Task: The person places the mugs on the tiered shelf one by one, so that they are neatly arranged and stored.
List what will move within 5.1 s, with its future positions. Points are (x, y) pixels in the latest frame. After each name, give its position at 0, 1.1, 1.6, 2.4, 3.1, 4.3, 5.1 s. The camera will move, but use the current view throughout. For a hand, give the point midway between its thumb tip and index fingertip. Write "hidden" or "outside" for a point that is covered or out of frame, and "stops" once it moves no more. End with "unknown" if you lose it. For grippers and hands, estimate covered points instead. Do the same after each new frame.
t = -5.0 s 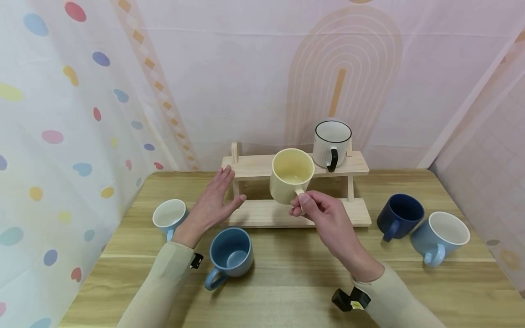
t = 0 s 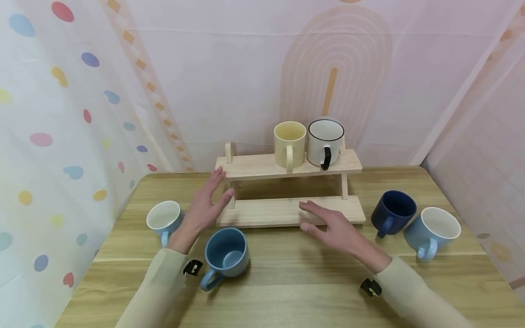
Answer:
teal blue mug: (226, 253) (226, 253) (226, 253) (227, 255) (227, 253) (233, 210) (234, 174)

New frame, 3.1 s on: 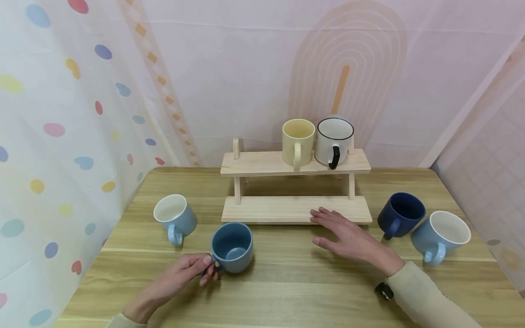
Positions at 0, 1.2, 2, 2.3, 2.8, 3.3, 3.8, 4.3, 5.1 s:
teal blue mug: (232, 248) (239, 206) (241, 170) (243, 158) (251, 145) (256, 138) (258, 141) stops
left hand: (199, 266) (213, 232) (225, 195) (228, 181) (240, 164) (247, 155) (250, 155) (254, 153) (234, 172)

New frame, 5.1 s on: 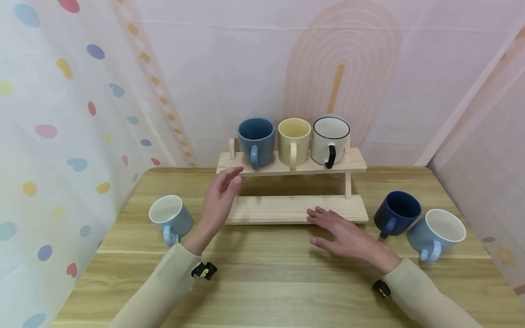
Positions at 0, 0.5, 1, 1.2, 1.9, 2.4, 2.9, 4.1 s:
light blue mug with white interior: (171, 217) (171, 217) (171, 217) (171, 217) (171, 217) (171, 217) (171, 219) (181, 209)
left hand: (230, 172) (200, 191) (165, 204) (152, 208) (129, 227) (147, 233) (163, 229) (165, 227)

